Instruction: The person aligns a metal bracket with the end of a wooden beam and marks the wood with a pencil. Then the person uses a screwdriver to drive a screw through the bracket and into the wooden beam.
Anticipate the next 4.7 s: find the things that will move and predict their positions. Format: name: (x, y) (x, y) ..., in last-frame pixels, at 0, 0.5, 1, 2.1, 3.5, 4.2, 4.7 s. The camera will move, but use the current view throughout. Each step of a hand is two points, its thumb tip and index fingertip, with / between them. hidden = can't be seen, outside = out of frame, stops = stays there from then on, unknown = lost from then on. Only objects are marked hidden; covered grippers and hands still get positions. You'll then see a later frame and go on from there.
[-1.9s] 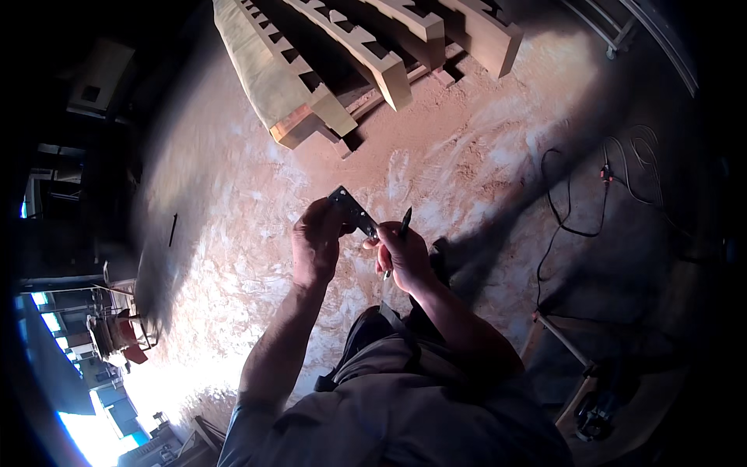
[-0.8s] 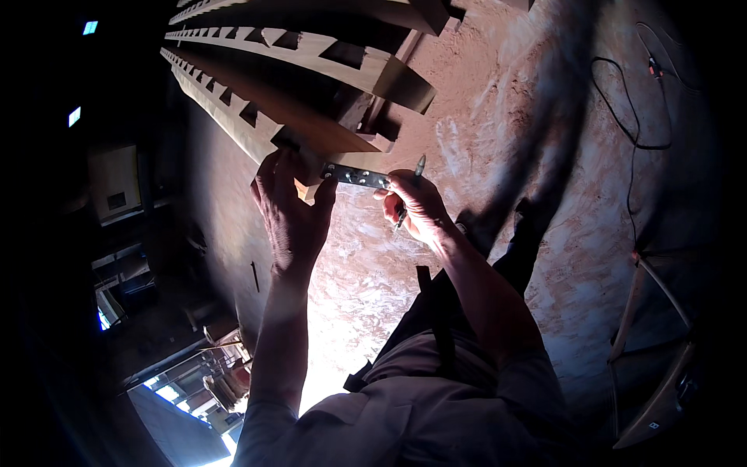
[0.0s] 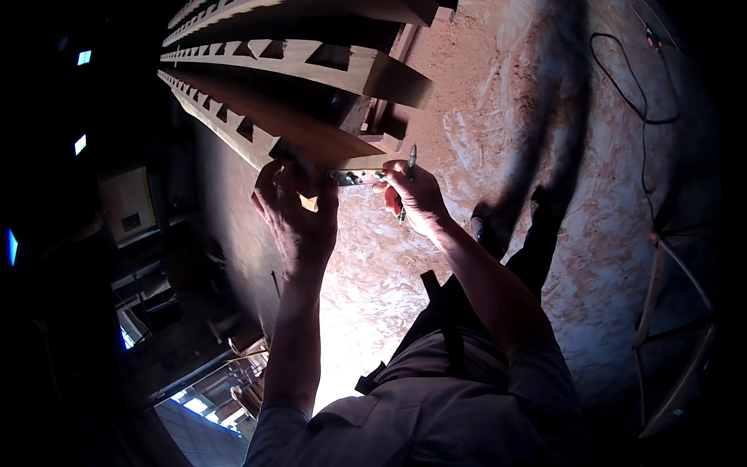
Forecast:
dark marking pen: (407, 183) (402, 178) (400, 176) (418, 198) (418, 190) (407, 195) (413, 194)
left hand: (331, 185)/(299, 161) (331, 185)/(300, 162) (329, 185)/(303, 165) (323, 180)/(294, 160) (321, 175)/(291, 157) stops
right hand: (388, 168)/(381, 174) (381, 166)/(378, 171) (379, 164)/(377, 169) (410, 184)/(405, 191) (415, 178)/(403, 174) (408, 183)/(390, 178) (412, 180)/(396, 180)

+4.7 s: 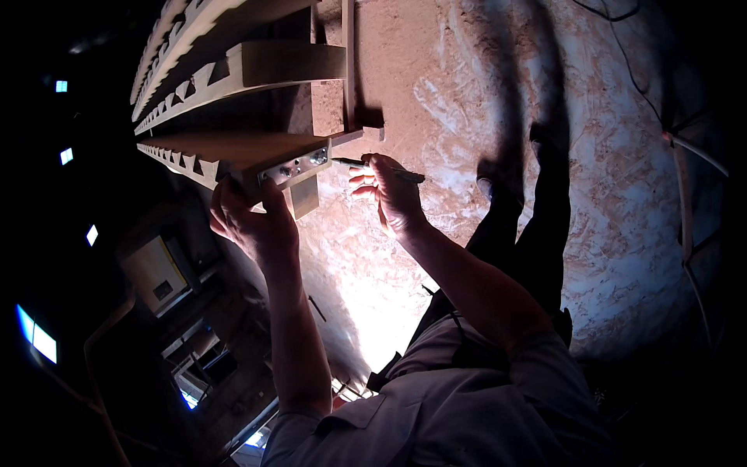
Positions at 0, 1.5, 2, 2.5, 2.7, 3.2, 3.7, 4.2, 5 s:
flat metal bracket with holes: (295, 167) (337, 91) (314, 81) (310, 84) (309, 85) (306, 84) (306, 82) (304, 73) (303, 72)
dark marking pen: (379, 169) (405, 91) (382, 83) (371, 79) (369, 82) (368, 77) (367, 77) (409, 84) (393, 93)
left hand: (268, 184)/(235, 176) (248, 121)/(198, 94) (291, 86)/(240, 43) (280, 93)/(247, 52) (279, 92)/(247, 51) (279, 94)/(247, 53) (275, 90)/(249, 49) stops
right hand: (371, 155)/(359, 162) (381, 71)/(373, 87) (357, 67)/(348, 80) (344, 73)/(345, 83) (342, 74)/(348, 80) (340, 75)/(344, 82) (341, 72)/(346, 83) (415, 66)/(393, 75) (388, 81)/(374, 84)

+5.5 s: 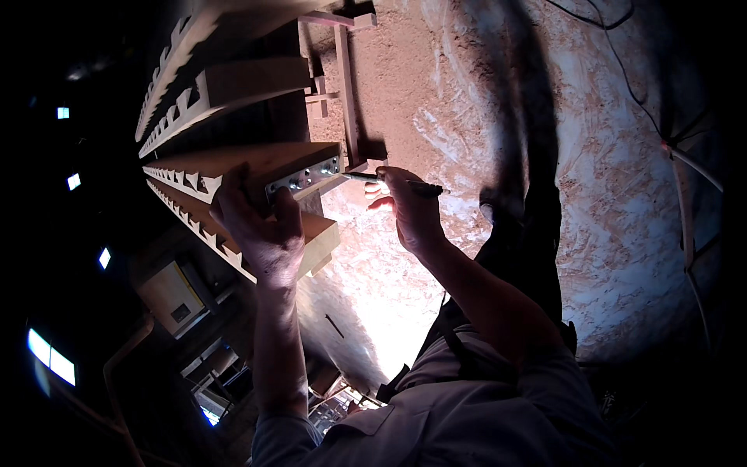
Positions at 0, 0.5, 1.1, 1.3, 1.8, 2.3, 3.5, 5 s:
flat metal bracket with holes: (305, 179) (312, 185) (291, 94) (285, 96) (279, 94) (279, 98) (282, 106) (274, 100)
dark marking pen: (393, 182) (375, 171) (363, 95) (354, 94) (345, 89) (342, 92) (333, 80) (329, 79)
left hand: (279, 196)/(249, 166) (283, 196)/(255, 161) (257, 106)/(192, 83) (254, 107)/(197, 91) (254, 107)/(201, 98) (254, 109)/(205, 94) unknown
right hand: (387, 171)/(377, 173) (346, 161)/(343, 167) (336, 83)/(332, 93) (329, 79)/(325, 89) (320, 75)/(315, 89) (315, 81)/(310, 92) (308, 85)/(310, 90) (306, 85)/(312, 90)

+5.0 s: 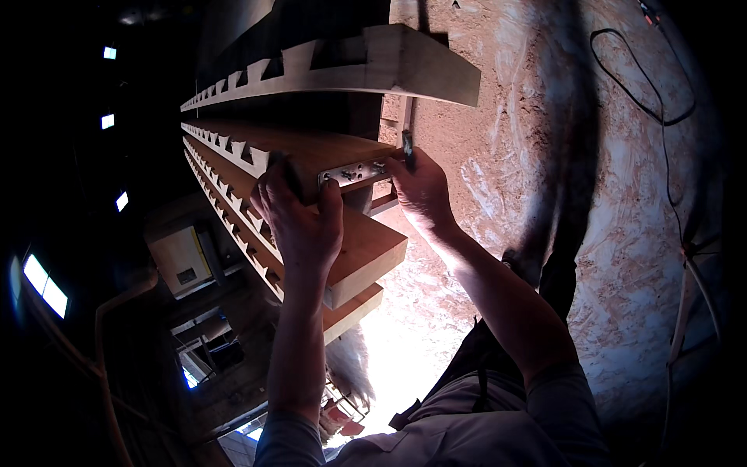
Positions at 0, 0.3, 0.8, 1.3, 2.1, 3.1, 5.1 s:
flat metal bracket with holes: (355, 175) (355, 173) (351, 172) (351, 173) (351, 174) (449, 148) (438, 103)
dark marking pen: (409, 159) (441, 174) (442, 183) (433, 181) (440, 176) (514, 163) (493, 115)
left hand: (331, 187)/(286, 160) (325, 185)/(286, 162) (318, 184)/(282, 160) (319, 184)/(280, 158) (320, 186)/(280, 159) (391, 162)/(368, 117) (416, 98)/(354, 41)
right hand: (386, 160)/(389, 163) (426, 146)/(419, 170) (441, 174)/(427, 166) (434, 172)/(417, 167) (422, 159)/(409, 167) (496, 139)/(483, 149) (465, 102)/(460, 109)

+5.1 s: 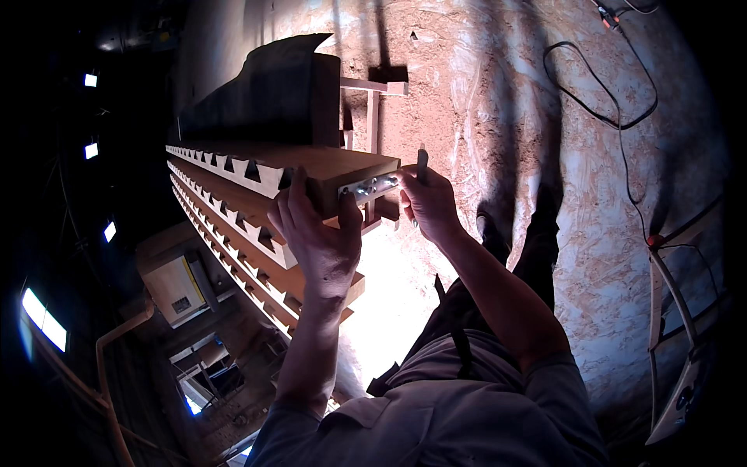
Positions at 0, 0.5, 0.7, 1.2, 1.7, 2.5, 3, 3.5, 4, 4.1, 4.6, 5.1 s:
flat metal bracket with holes: (370, 188) (369, 187) (367, 188) (367, 187) (369, 186) (369, 187) (366, 190) (520, 112) (416, 35) (416, 25) outside outside
dark marking pen: (420, 180) (419, 176) (417, 175) (453, 180) (444, 190) (437, 198) (421, 185) (567, 153) outside outside outside outside
left hand: (349, 197)/(302, 167) (347, 197)/(304, 167) (346, 197)/(302, 166) (343, 196)/(315, 163) (344, 189)/(308, 163) (340, 194)/(310, 164) (343, 192)/(306, 163) (317, 202)/(293, 172) (327, 192)/(305, 170) (315, 181)/(289, 165) outside/(274, 7) outside
right hand: (396, 174)/(394, 178) (394, 173)/(394, 180) (393, 173)/(394, 181) (464, 149)/(439, 169) (444, 180)/(434, 178) (437, 185)/(423, 183) (399, 172)/(392, 175) (552, 123)/(541, 128) (442, 4)/(442, 15) outside/(435, 3) outside outside

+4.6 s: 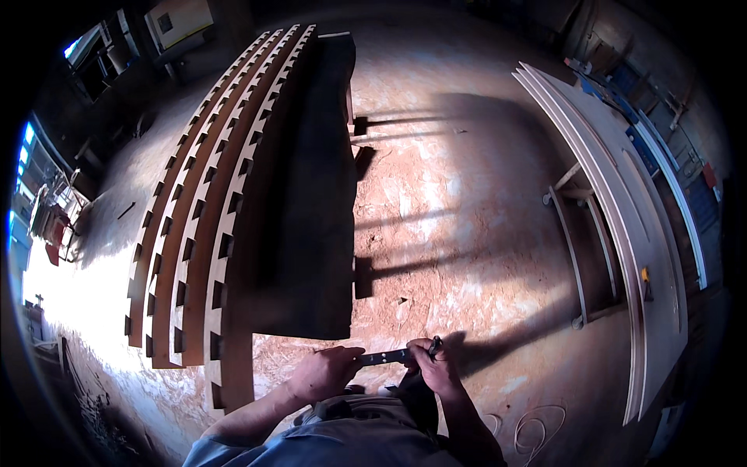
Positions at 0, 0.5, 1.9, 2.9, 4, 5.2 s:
flat metal bracket with holes: (383, 357) (461, 239) (383, 43) (331, 31) (319, 43) (319, 43)
dark marking pen: (432, 351) (494, 232) (399, 42) (339, 32) (326, 49) (323, 50)
left hand: (359, 367)/(359, 351) (448, 242)/(446, 240) (373, 41)/(373, 44) (328, 28)/(328, 30) (318, 38)/(312, 34) (318, 39)/(312, 34)
right hand: (409, 347)/(402, 349) (478, 226)/(471, 230) (392, 42)/(390, 45) (333, 32)/(334, 33) (320, 50)/(321, 51) (321, 47)/(321, 52)

